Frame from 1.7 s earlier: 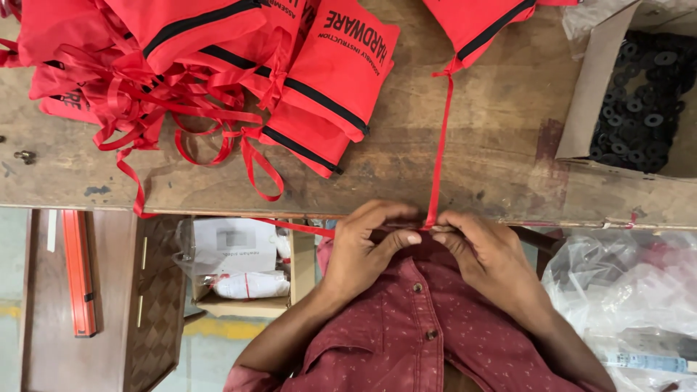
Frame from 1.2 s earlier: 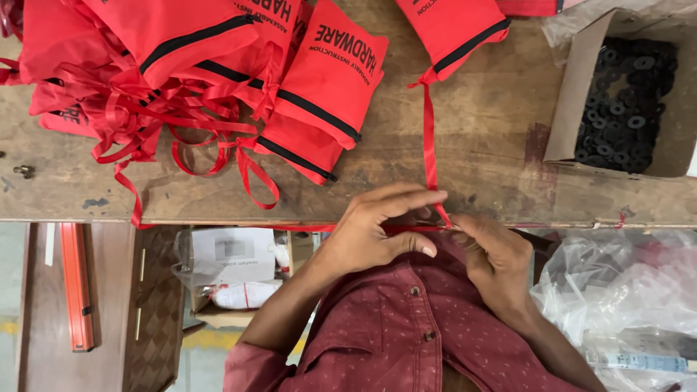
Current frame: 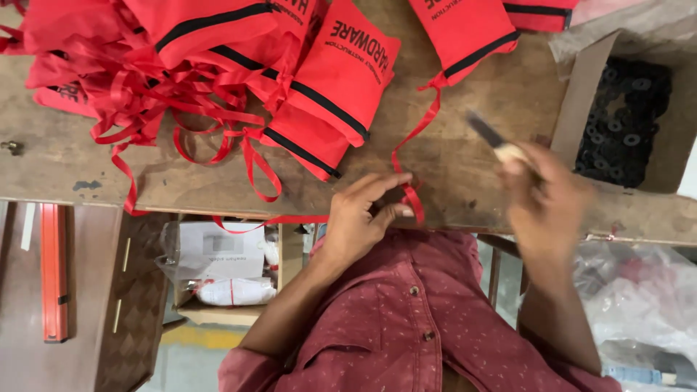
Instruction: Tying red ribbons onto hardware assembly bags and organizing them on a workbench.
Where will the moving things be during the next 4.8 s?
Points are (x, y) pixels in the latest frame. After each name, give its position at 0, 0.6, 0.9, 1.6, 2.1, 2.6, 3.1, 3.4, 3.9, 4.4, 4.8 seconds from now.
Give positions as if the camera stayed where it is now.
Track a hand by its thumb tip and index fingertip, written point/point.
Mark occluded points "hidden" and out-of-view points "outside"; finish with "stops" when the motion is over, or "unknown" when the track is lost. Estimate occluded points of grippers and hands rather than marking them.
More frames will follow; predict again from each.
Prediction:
red hardware bag with black stripe: (466, 33) (449, 18) outside (309, 2) stops
red hardware bag with black stripe: hidden outside outside outside outside outside (429, 95) stops
small knife with wooden handle: (499, 145) (485, 129) (479, 121) stops
long red ribbon: (310, 220) (294, 220) (291, 223) (283, 219) (286, 224) (293, 220) (308, 227) (315, 229) (315, 229) (316, 228) (394, 226)
left hand: (408, 208)/(403, 176) (398, 239)/(395, 176) (399, 242)/(402, 186) (398, 240)/(408, 215) (395, 242)/(401, 226) (397, 228)/(404, 214) (413, 211)/(419, 202) (422, 210)/(426, 195) (418, 245)/(444, 231) (430, 232)/(410, 235) (396, 157)/(383, 147)
right hand: (524, 160)/(525, 146) (466, 99)/(461, 47) (486, 13)/outside outside outside outside (472, 180)/(476, 151) (444, 203)/(438, 191) (428, 241)/(424, 230) (421, 247)/(432, 234) (452, 194)/(448, 188)

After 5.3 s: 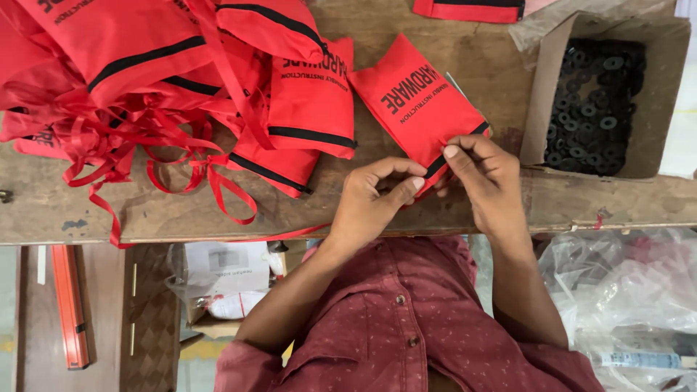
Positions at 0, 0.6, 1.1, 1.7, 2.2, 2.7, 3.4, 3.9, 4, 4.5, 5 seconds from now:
long red ribbon: (300, 232) (294, 233) (296, 232) (297, 232) (302, 229) (305, 228) (446, 230) (383, 240) (383, 240) (399, 243) (393, 238)
left hand: (417, 182)/(422, 172) (424, 190)/(431, 172) (427, 185)/(431, 172) (425, 176)/(430, 166) (426, 173)/(431, 163) (427, 175)/(431, 162) (427, 177)/(429, 165) (426, 179)/(429, 165) (423, 177)/(427, 162) (420, 181)/(426, 164) (410, 171)/(413, 160)
right hand: (452, 150)/(443, 147) (460, 149)/(450, 147) (458, 149)/(449, 148) (456, 150)/(448, 147) (466, 182)/(463, 172) (446, 195)/(448, 194) (436, 196)/(438, 189) (432, 195)/(455, 178) (431, 195)/(456, 176) (429, 195)/(454, 160) (424, 195)/(447, 149)

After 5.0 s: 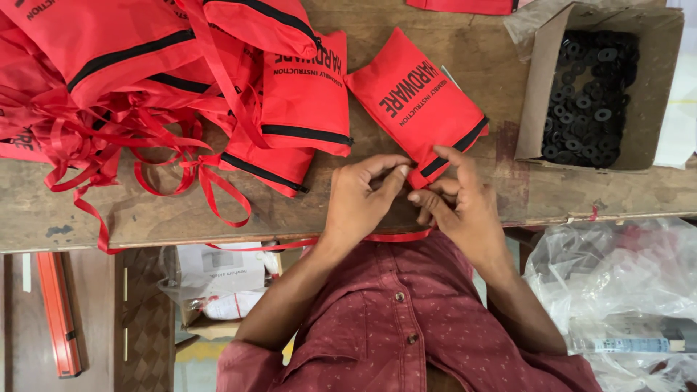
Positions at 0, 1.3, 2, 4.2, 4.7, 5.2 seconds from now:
red hardware bag with black stripe: (417, 103) (413, 104) (407, 112) (420, 255) hidden hidden
long red ribbon: (387, 237) (306, 245) (293, 260) (272, 268) (292, 208) (286, 245)
left hand: (402, 170)/(405, 158) (412, 202)/(412, 192) (390, 196)/(403, 196) (449, 240)/(448, 208) (447, 213)/(449, 194) (458, 250)/(473, 245)
right hand: (416, 193)/(439, 147) (413, 187)/(407, 173) (429, 175)/(426, 162) unknown

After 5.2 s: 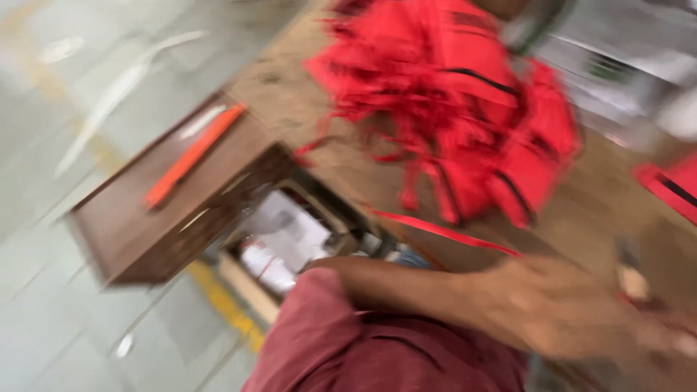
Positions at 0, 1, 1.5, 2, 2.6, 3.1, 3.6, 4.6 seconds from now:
red hardware bag with black stripe: hidden (666, 314) (618, 290) (657, 321) (655, 286) (649, 303) (663, 303) (651, 303)
long red ribbon: (457, 235) (469, 253) (492, 241) (450, 252) (485, 257) (480, 250) (491, 241) (477, 269)
left hand: (608, 330)/(639, 329) (621, 317)/(618, 318) (627, 335)/(678, 322) (619, 320)/(624, 322) (632, 341)/(651, 329) (630, 330)/(642, 320) (635, 340)/(645, 320) (648, 346)/(657, 340)

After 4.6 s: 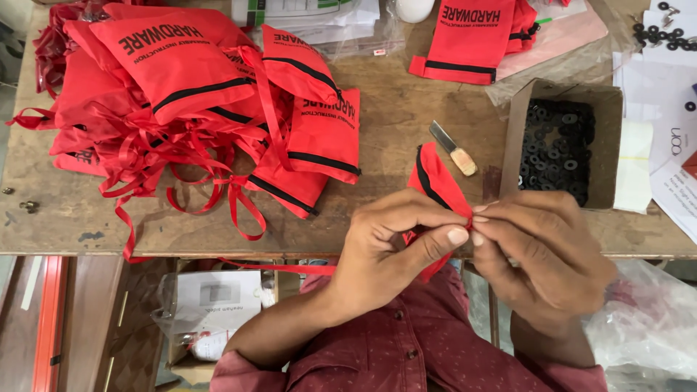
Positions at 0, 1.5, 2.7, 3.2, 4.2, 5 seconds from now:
red hardware bag with black stripe: (436, 201) (398, 82) stops
small knife with wooden handle: (454, 150) (446, 144) (416, 283) (427, 272) (434, 254) (444, 168)
long red ribbon: (305, 269) (296, 261) (309, 258) (307, 252) (301, 250) (256, 265)
left hand: (455, 235)/(461, 225) (380, 250)/(387, 244) (404, 303)/(416, 231) (410, 282)/(403, 211) (396, 245)/(388, 237) (343, 266)/(350, 229)
right hand: (469, 223)/(486, 212) (448, 158)/(456, 141) (421, 285)/(418, 267) (428, 272)/(425, 261) (439, 255)/(441, 246) (432, 174)/(442, 141)

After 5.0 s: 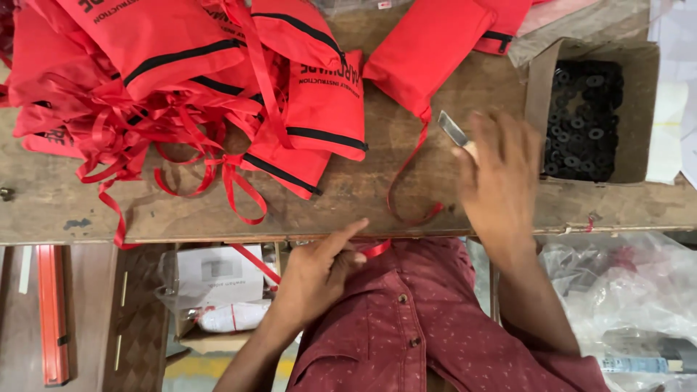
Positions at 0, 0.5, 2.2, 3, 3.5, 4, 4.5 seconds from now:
red hardware bag with black stripe: (428, 52) outside (297, 71) (229, 45) (229, 45) (229, 45) hidden
small knife with wooden handle: (463, 139) (487, 147) stops
long red ribbon: (261, 265) (253, 276) (246, 259) hidden hidden hidden hidden
left hand: (355, 257)/(361, 219) (322, 267)/(331, 255) (220, 257)/(219, 244) (272, 241)/(254, 246) (335, 204)/(323, 204) (352, 190)/(329, 184) (349, 200)/(332, 183)
right hand: (453, 152)/(468, 113) (468, 4)/outside (300, 72)/(290, 64) (286, 148)/(304, 18) (520, 225)/(523, 211) (518, 223)/(523, 206) (518, 213)/(538, 196)

